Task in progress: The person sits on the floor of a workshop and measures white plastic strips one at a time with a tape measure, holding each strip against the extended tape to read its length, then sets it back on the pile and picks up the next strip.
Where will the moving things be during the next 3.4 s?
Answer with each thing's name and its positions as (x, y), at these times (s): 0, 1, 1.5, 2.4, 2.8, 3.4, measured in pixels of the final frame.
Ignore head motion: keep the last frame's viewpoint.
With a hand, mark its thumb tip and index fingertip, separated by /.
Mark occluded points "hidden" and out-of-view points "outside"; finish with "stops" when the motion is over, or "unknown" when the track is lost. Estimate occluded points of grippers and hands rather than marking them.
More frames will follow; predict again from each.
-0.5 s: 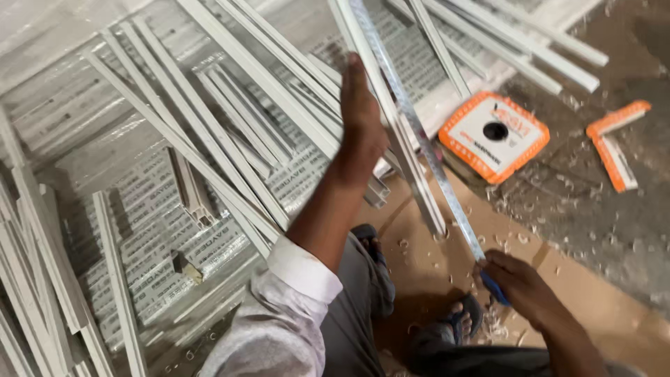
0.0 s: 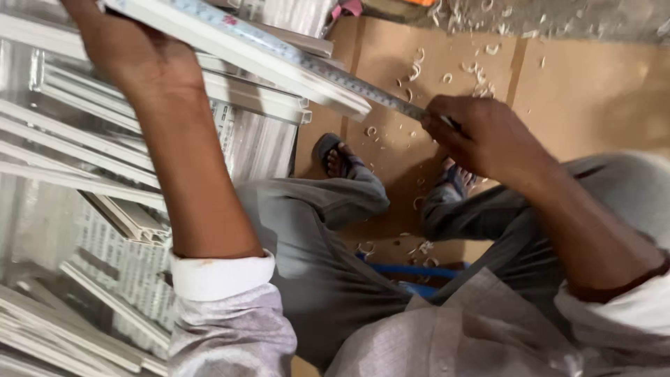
blue tape measure: (440, 121) (432, 125) (478, 100) (528, 87) (501, 76) (441, 94)
white plastic strip: outside (158, 27) (283, 36) outside outside outside
right hand: (429, 123)/(436, 128) (429, 128)/(438, 136) (471, 70)/(463, 84) (541, 39)/(510, 65) (502, 39)/(483, 59) (426, 103)/(424, 83)

